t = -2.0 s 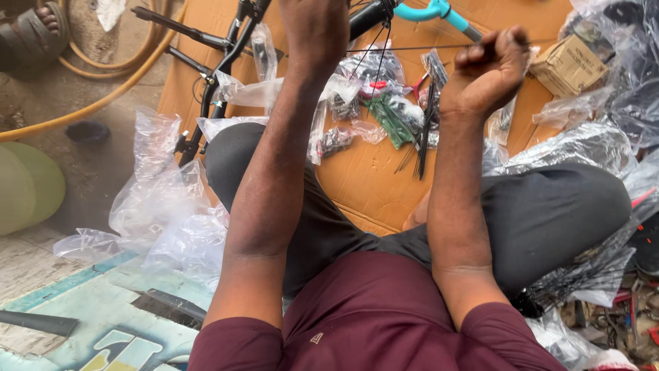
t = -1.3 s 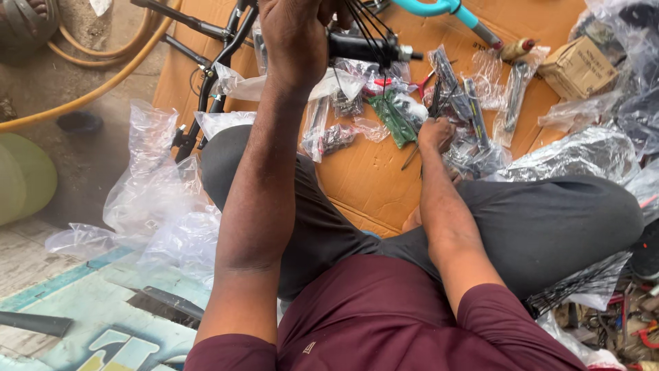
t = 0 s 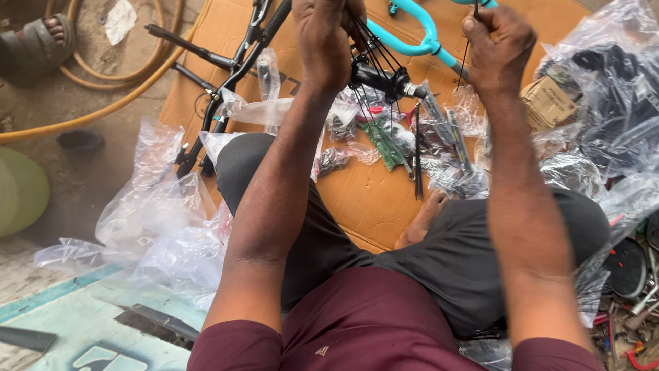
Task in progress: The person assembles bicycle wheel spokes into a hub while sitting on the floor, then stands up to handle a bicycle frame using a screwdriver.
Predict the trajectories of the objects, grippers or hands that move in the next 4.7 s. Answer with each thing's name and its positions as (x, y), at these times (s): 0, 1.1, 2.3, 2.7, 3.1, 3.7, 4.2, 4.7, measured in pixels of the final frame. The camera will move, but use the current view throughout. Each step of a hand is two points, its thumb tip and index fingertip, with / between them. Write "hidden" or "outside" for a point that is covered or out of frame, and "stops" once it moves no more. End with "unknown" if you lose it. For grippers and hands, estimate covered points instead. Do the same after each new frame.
black wheel hub with spokes: (377, 78) (391, 85) (392, 85) (391, 87) (391, 87) (392, 88) (390, 88) (383, 90)
bunch of black spokes: (474, 26) (535, 77) (517, 69) (508, 72) (474, 70) (501, 83) (501, 75) (516, 71)
left hand: outside/(355, 17) outside/(343, 21) outside/(362, 12) outside/(365, 14) outside/(360, 14) outside/(351, 20) outside/(347, 23) outside/(342, 14)
right hand: (478, 25)/(477, 27) (550, 90)/(541, 66) (546, 83)/(534, 58) (491, 72)/(485, 57) (448, 74)/(448, 65) (524, 98)/(510, 70) (520, 88)/(507, 63) (503, 77)/(494, 61)

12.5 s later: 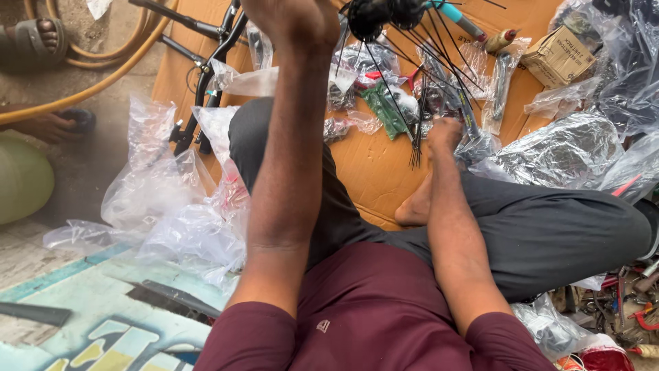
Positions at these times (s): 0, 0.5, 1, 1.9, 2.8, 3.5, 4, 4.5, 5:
black wheel hub with spokes: hidden (351, 49) (392, 38) (375, 45) (377, 43) (374, 43) (372, 44) (378, 44) (384, 42)
bunch of black spokes: hidden (539, 119) (515, 106) (477, 81) (490, 62) (486, 55) (480, 50) (473, 64) (469, 72)
right hand: (438, 116)/(435, 124) (554, 103)/(535, 107) (529, 111)/(526, 92) (448, 77)/(444, 61) (470, 53)/(464, 43) (465, 44)/(459, 34) (453, 39)/(445, 33) (448, 53)/(446, 48) (451, 60)/(456, 50)

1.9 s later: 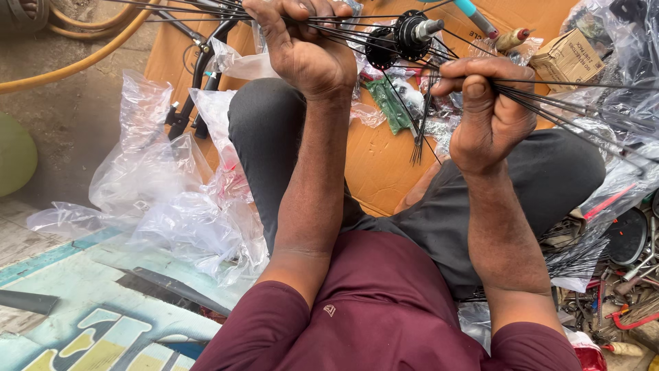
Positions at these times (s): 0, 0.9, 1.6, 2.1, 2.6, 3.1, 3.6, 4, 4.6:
bunch of black spokes: (505, 89) (518, 69) (513, 60) (508, 55) (498, 70) (495, 77) (570, 90) (510, 102) (499, 102)
left hand: (246, 17)/(298, 19) (253, 18)/(300, 20) (256, 19)/(301, 20) (251, 12)/(294, 25) (249, 7)/(296, 22) (260, 6)/(300, 23) (263, 7)/(296, 18) (263, 10)/(298, 24) (263, 2)/(293, 13)
right hand: (475, 83)/(472, 65) (499, 58)/(492, 46) (492, 47)/(486, 35) (481, 41)/(472, 33) (473, 55)/(472, 50) (476, 64)/(484, 54) (583, 74)/(574, 62) (495, 74)/(491, 61) (479, 71)/(476, 57)

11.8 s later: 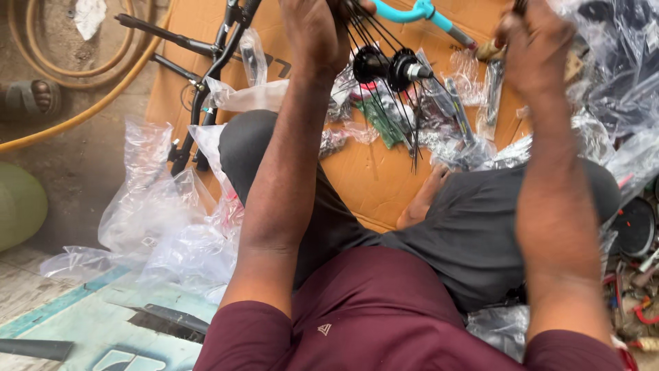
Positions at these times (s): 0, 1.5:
bunch of black spokes: (519, 10) (546, 72)
right hand: (515, 18)/(507, 21) (556, 90)/(549, 60)

